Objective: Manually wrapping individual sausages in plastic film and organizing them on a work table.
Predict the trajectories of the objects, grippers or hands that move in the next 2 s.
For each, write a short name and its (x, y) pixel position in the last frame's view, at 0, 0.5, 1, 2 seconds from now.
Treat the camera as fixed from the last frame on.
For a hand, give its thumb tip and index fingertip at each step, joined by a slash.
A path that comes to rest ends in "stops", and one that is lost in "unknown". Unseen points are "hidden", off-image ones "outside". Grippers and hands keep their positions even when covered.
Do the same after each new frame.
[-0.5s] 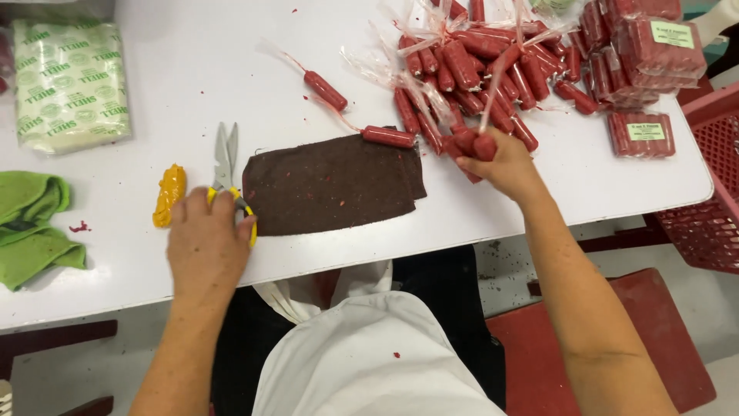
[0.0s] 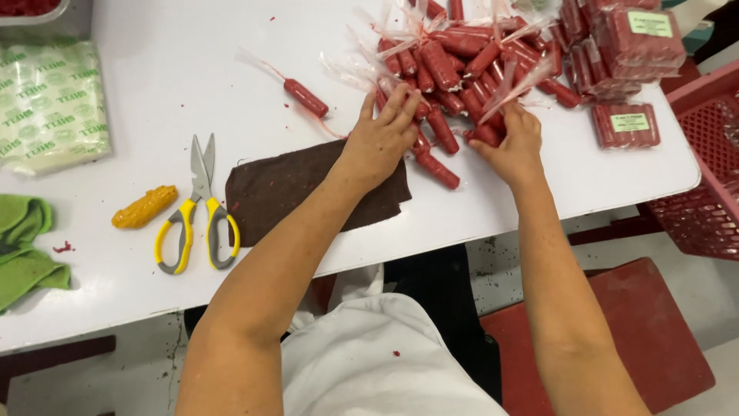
wrapped red sausage: (436, 169) (427, 169) (415, 171) (346, 248)
left hand: (404, 143)/(416, 128) (428, 155)/(427, 163) (368, 171)/(363, 178) (372, 243)/(376, 261)
right hand: (474, 146)/(502, 106) (424, 176)/(425, 173) (413, 173)/(409, 170) (383, 231)/(380, 224)

